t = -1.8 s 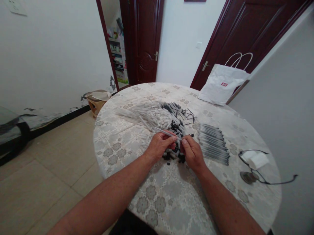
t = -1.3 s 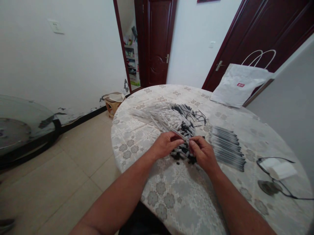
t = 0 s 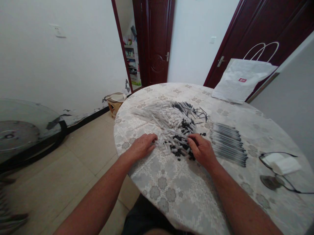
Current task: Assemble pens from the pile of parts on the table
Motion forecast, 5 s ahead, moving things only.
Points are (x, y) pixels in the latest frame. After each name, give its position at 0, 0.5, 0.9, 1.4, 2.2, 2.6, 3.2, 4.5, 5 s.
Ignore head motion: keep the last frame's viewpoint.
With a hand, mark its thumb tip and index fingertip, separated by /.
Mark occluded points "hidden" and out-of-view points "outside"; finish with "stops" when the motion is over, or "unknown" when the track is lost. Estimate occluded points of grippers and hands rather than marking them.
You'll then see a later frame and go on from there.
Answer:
clear pen with refill: (178, 135) (178, 134) (181, 133) (179, 133) (179, 133) (179, 133) (223, 130) hidden hidden
clear pen cap: hidden (151, 137) (167, 125) (168, 126) (169, 127) hidden hidden hidden hidden
left hand: (153, 147)/(157, 142) (152, 142)/(153, 141) (167, 122)/(164, 122) (168, 124)/(166, 124) (170, 126)/(168, 125) (172, 127)/(170, 126) (163, 129)/(163, 129) (152, 136)/(157, 132) (153, 134)/(155, 131)
right hand: (189, 140)/(187, 139) (189, 140)/(187, 139) (191, 140)/(189, 139) (190, 139)/(188, 138) (189, 136)/(189, 140) (188, 138)/(186, 139) (224, 133)/(224, 133) (207, 136)/(205, 134) (202, 137)/(201, 137)

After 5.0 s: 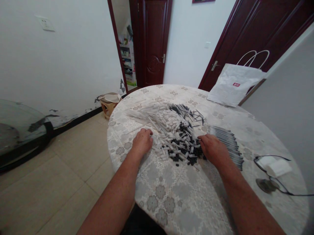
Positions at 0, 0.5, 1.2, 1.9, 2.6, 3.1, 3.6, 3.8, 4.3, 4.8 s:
clear pen barrel: hidden hidden hidden hidden hidden (155, 119) (161, 119) stops
left hand: (150, 138)/(152, 135) (154, 135)/(154, 134) (147, 123)/(145, 121) (158, 134)/(156, 135) (157, 132)/(156, 133) (162, 123)/(162, 127) (167, 119)/(166, 122) (168, 120)/(166, 123) (170, 122)/(168, 124) (169, 121)/(168, 124)
right hand: (201, 141)/(199, 141) (200, 141)/(198, 141) (209, 138)/(206, 136) (204, 138)/(203, 137) (195, 134)/(195, 134) (194, 132)/(196, 134) (201, 137)/(201, 139) (201, 139)/(201, 142) (202, 135)/(203, 138) (195, 140)/(196, 142)

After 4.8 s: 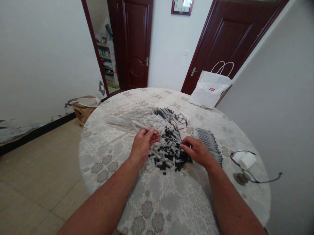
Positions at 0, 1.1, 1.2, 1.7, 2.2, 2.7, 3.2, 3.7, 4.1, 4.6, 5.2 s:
clear pen barrel: (146, 129) (147, 130) (147, 129) (161, 137) (157, 136) (158, 135) (159, 136) (158, 136) (157, 137) (157, 137) (158, 139)
black pen end plug: hidden hidden hidden hidden hidden hidden hidden (179, 137) (171, 138) (169, 140) (170, 142)
left hand: (155, 129)/(154, 132) (156, 130)/(153, 133) (156, 130)/(153, 132) (171, 144)/(170, 143) (157, 132)/(157, 135) (163, 136)/(163, 138) (165, 137)/(164, 138) (165, 138)/(165, 137) (166, 139)/(165, 137) (167, 140)/(167, 139) (169, 143)/(168, 141)
right hand: (181, 146)/(183, 147) (183, 141)/(185, 148) (182, 140)/(184, 148) (170, 147)/(172, 152) (198, 145)/(195, 144) (196, 140)/(193, 139) (194, 141)/(193, 142) (181, 139)/(181, 138) (172, 141)/(172, 139) (172, 143)/(171, 141) (175, 142)/(172, 147)

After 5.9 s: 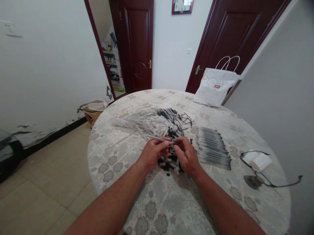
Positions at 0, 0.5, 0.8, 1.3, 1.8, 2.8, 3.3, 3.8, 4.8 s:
clear pen barrel: (160, 139) (159, 139) (162, 140) (161, 139) (165, 137) (181, 134) (171, 137) (171, 138) (164, 138)
left hand: (170, 143)/(170, 141) (170, 143)/(170, 141) (171, 144)/(171, 142) (171, 143)/(170, 142) (165, 138)/(165, 137) (166, 152)/(167, 152) (155, 134)/(154, 133) (156, 134)/(154, 134) (155, 133)/(155, 131)
right hand: (176, 146)/(175, 145) (175, 146)/(174, 145) (177, 145)/(175, 151) (176, 146)/(174, 151) (180, 143)/(178, 153) (191, 137)/(186, 135) (185, 139)/(183, 138) (186, 139)/(184, 139) (175, 146)/(171, 141)

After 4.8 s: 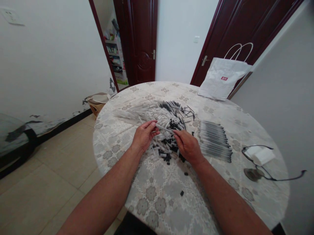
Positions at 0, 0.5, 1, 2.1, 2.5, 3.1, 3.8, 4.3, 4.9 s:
clear pen barrel: (165, 129) (165, 130) (171, 134) (207, 122) hidden hidden hidden hidden hidden
black pen end plug: (182, 193) (182, 193) (182, 193) (184, 177) (185, 172) hidden hidden hidden hidden
black ink refill: hidden hidden hidden hidden hidden hidden (187, 128) (178, 133) (172, 137)
left hand: (156, 123)/(157, 122) (155, 122)/(155, 122) (168, 133)/(169, 131) (182, 199)/(184, 192) (178, 186)/(180, 185) (160, 138)/(162, 137) (138, 126)/(136, 123) (145, 127)/(137, 125) (142, 123)/(142, 125)
right hand: (176, 136)/(171, 132) (173, 134)/(172, 139) (174, 140)/(171, 140) (210, 125)/(209, 126) (193, 134)/(192, 133) (188, 134)/(191, 135) (190, 135)/(190, 139) (182, 143)/(180, 141) (179, 144)/(179, 144)

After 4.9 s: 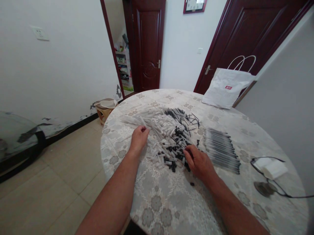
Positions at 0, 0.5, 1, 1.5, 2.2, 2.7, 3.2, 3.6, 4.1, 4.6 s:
black pen end plug: (192, 184) (192, 184) (192, 184) (192, 184) (192, 184) (190, 168) (188, 152) (187, 146) stops
clear pen barrel: (143, 123) (153, 126) (155, 128) (158, 129) (171, 145) (160, 133) (168, 137) (172, 139) stops
left hand: (148, 129)/(148, 131) (160, 128)/(157, 129) (161, 129)/(158, 129) (165, 132)/(161, 131) (174, 148)/(173, 148) (163, 131)/(162, 131) (172, 139)/(170, 137) (174, 140)/(171, 139) (177, 142)/(175, 141) (177, 143)/(175, 141)
right hand: (185, 152)/(185, 152) (187, 150)/(187, 150) (187, 150)/(187, 150) (188, 151)/(187, 150) (183, 162)/(185, 163) (196, 182)/(193, 184) (189, 154)/(188, 153) (189, 149)/(187, 148) (187, 148)/(185, 144) (185, 149)/(185, 146)

